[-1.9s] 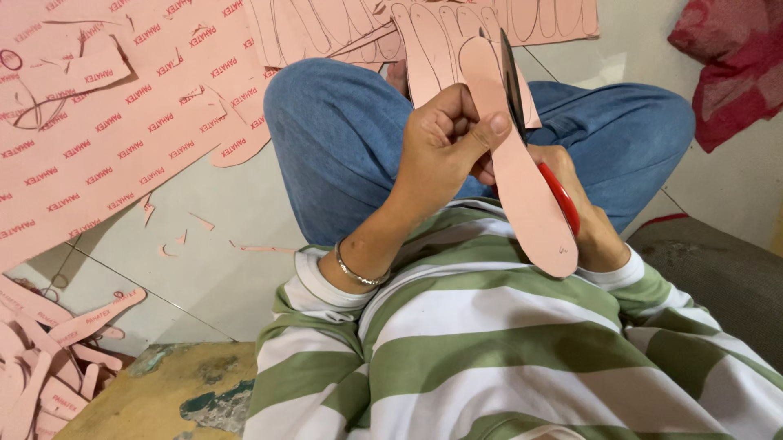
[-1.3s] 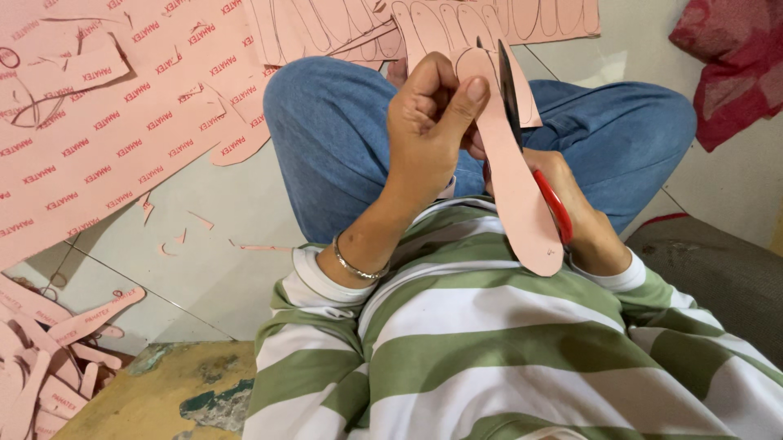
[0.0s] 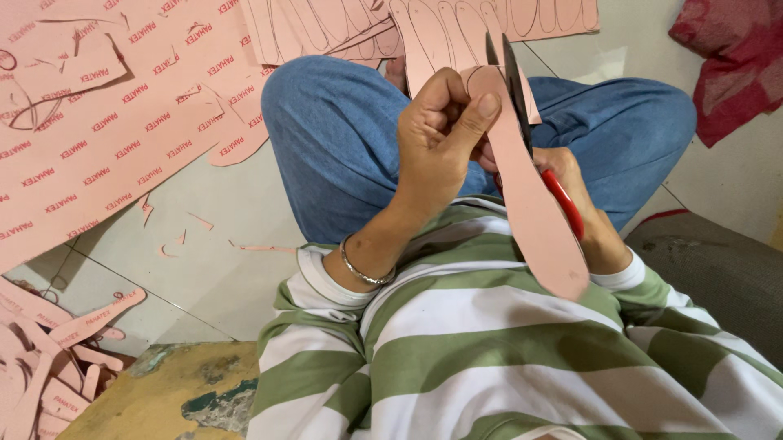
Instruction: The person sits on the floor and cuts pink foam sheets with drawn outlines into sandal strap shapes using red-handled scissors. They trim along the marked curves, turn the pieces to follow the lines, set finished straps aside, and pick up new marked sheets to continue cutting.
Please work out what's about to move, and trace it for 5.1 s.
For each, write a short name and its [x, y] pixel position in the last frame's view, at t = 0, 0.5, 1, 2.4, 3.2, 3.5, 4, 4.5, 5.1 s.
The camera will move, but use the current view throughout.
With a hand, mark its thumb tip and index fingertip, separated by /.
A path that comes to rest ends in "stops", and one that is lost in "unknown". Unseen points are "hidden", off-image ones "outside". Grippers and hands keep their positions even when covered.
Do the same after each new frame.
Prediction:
red-handled scissors: [530, 147] [534, 155] [596, 104] [540, 169] [581, 114] [507, 109] [509, 138] [515, 141] [514, 143]
pink foam strap cutout: [524, 183] [527, 196] [491, 96] [464, 140] [419, 57] [429, 39] [456, 37] [452, 29] [427, 20]
left hand: [489, 100]/[476, 115] [488, 108]/[477, 123] [505, 42]/[491, 75] [506, 131]/[493, 138] [485, 147]/[476, 140] [457, 82]/[463, 77] [478, 85]/[470, 61] [488, 79]/[477, 54] [487, 82]/[473, 60]
right hand: [501, 177]/[502, 182] [506, 184]/[494, 172] [589, 156]/[543, 123] [565, 224]/[538, 210] [531, 134]/[524, 138] [488, 128]/[476, 132] [508, 177]/[478, 159] [523, 183]/[482, 160] [522, 190]/[482, 165]

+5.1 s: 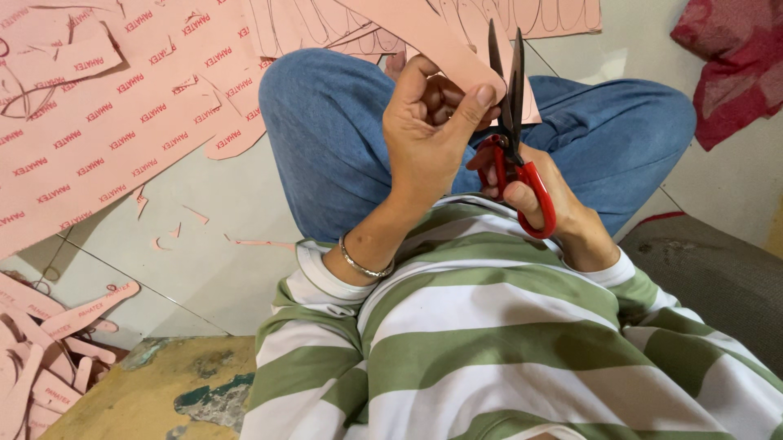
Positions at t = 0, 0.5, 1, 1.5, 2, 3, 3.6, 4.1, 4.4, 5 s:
red-handled scissors: [511, 147] [516, 155] [528, 133] [526, 98] [504, 92] [483, 43] [473, 33] [461, 31] [459, 31] [456, 38]
pink foam strap cutout: [422, 27] [441, 39] [462, 25] outside [484, 25] outside outside outside outside outside
left hand: [482, 88]/[469, 66] [487, 95]/[472, 80] [488, 97]/[473, 92] [482, 123]/[487, 113] [477, 115]/[475, 109] outside outside outside outside outside
right hand: [518, 195]/[480, 168] [539, 190]/[495, 187] [524, 160]/[506, 167] [496, 122]/[501, 118] [486, 106]/[486, 112] [462, 51]/[460, 63] [453, 43]/[452, 57] [442, 43]/[441, 56] [441, 43]/[440, 57] [439, 50]/[438, 63]

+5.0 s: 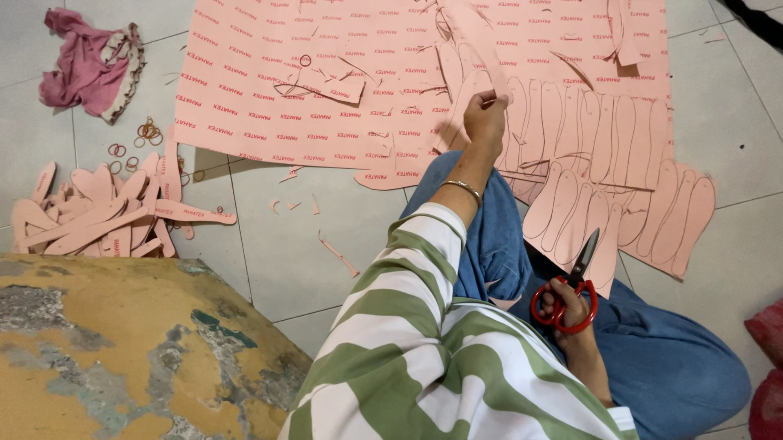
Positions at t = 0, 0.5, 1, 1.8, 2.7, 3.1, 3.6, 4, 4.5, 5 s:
red-handled scissors: [573, 280] [572, 277] [570, 277] [568, 282] [574, 309] [582, 314] [600, 346] [568, 370] [565, 394] [564, 415]
pink foam strap cutout: [480, 43] [479, 38] [478, 39] [488, 68] [544, 86] [545, 178] [532, 337] [547, 364] [542, 387] [546, 400]
left hand: [508, 85]/[501, 84] [506, 82]/[500, 80] [502, 82]/[498, 84] [494, 84]/[493, 79] [524, 119]/[520, 118] [517, 142]/[519, 133] [546, 272]/[551, 269] [546, 308]/[547, 302] [541, 327]/[540, 323] [542, 340]/[537, 339]
right hand: [554, 279]/[549, 286] [552, 278]/[545, 286] [551, 276]/[545, 283] [549, 280]/[541, 287] [554, 306]/[548, 313] [564, 308]/[554, 316] [580, 368]/[565, 356] [553, 407]/[558, 391] [552, 435]/[553, 394] outside/[539, 372]

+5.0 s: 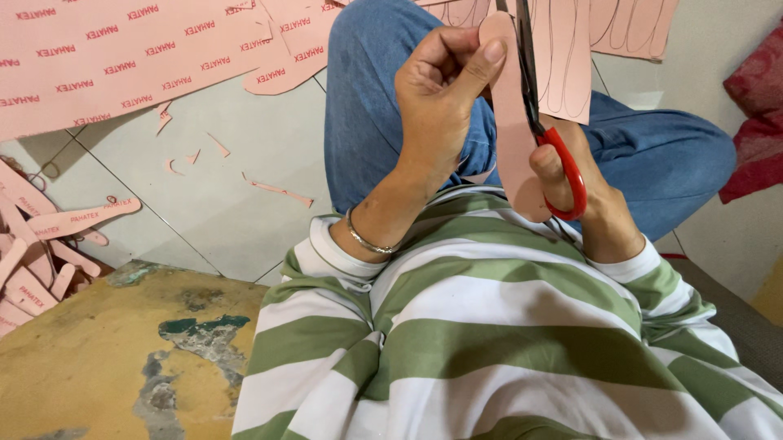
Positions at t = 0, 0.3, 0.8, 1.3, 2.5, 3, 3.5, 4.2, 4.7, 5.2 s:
red-handled scissors: [538, 125] [542, 130] [545, 123] [638, 78] [531, 112] [527, 111] [530, 114] [533, 123] [542, 124] [584, 89]
pink foam strap cutout: [515, 120] [515, 127] [516, 133] [415, 138] [396, 8] [376, 4] [382, 7] [427, 10] [438, 12] [113, 186]
left hand: [495, 46]/[489, 53] [495, 56]/[493, 53] [500, 52]/[500, 50] [545, 104]/[566, 52] [498, 62]/[490, 49] [496, 63]/[486, 52] [492, 66]/[490, 44] [490, 72]/[483, 52] [502, 72]/[497, 62] outside
right hand: [547, 159]/[502, 103] [557, 166]/[522, 145] [557, 156]/[542, 147] [571, 112]/[568, 102] [526, 163]/[499, 116] [543, 162]/[493, 124] [559, 165]/[503, 144] [555, 167]/[519, 159] [552, 162]/[537, 162] [599, 101]/[563, 121]

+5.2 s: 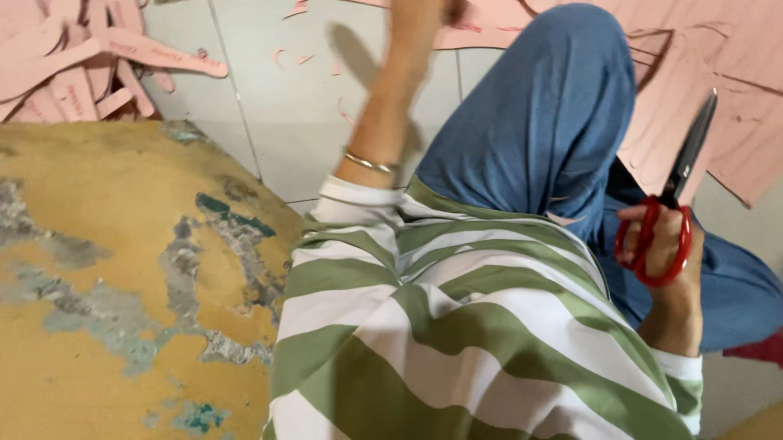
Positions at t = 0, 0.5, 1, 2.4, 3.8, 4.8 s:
red-handled scissors: [668, 202] [676, 212] [653, 234] [617, 251] [665, 229] [716, 204]
pink foam strap cutout: [227, 60] [9, 52] hidden hidden hidden hidden
pink foam sheet with five outlines: [667, 122] [667, 122] hidden [630, 42] [470, 46] [476, 66]
right hand: [681, 220]/[628, 218] [692, 218]/[636, 231] [663, 242]/[611, 243] [596, 286]/[584, 240] [659, 287]/[611, 206] [730, 277]/[640, 191]

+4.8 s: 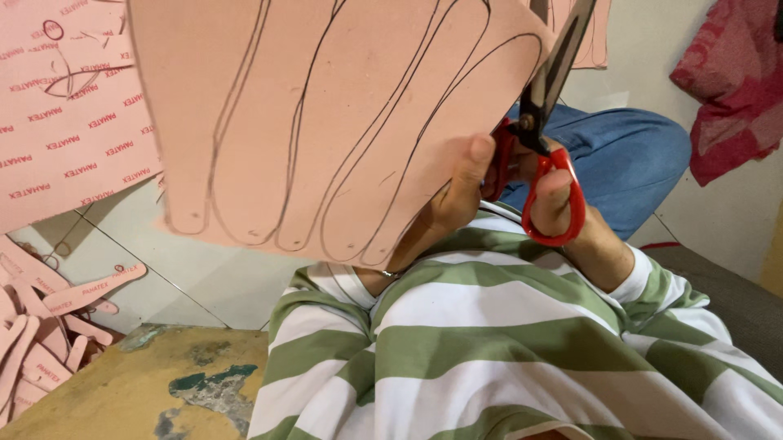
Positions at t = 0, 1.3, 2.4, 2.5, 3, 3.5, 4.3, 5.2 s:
red-handled scissors: [531, 132] [497, 134] [534, 112] [541, 110] [553, 108] [554, 113] [569, 91] [508, 140]
pink foam sheet with five outlines: [336, 122] [327, 130] [390, 88] [406, 90] [414, 76] [406, 89] [406, 93] [277, 99]
left hand: [466, 147]/[490, 147] [442, 166]/[443, 120] [442, 159]/[429, 77] [422, 181]/[408, 92] [426, 202]/[430, 189] [433, 207]/[437, 194] [339, 187]/[329, 137] [441, 117]/[454, 113]
right hand: [569, 192]/[487, 151] [522, 183]/[466, 146] [559, 166]/[492, 132] [563, 164]/[499, 130] [561, 158]/[511, 127] [565, 156]/[514, 142] [557, 112]/[530, 123] [514, 189]/[474, 152]

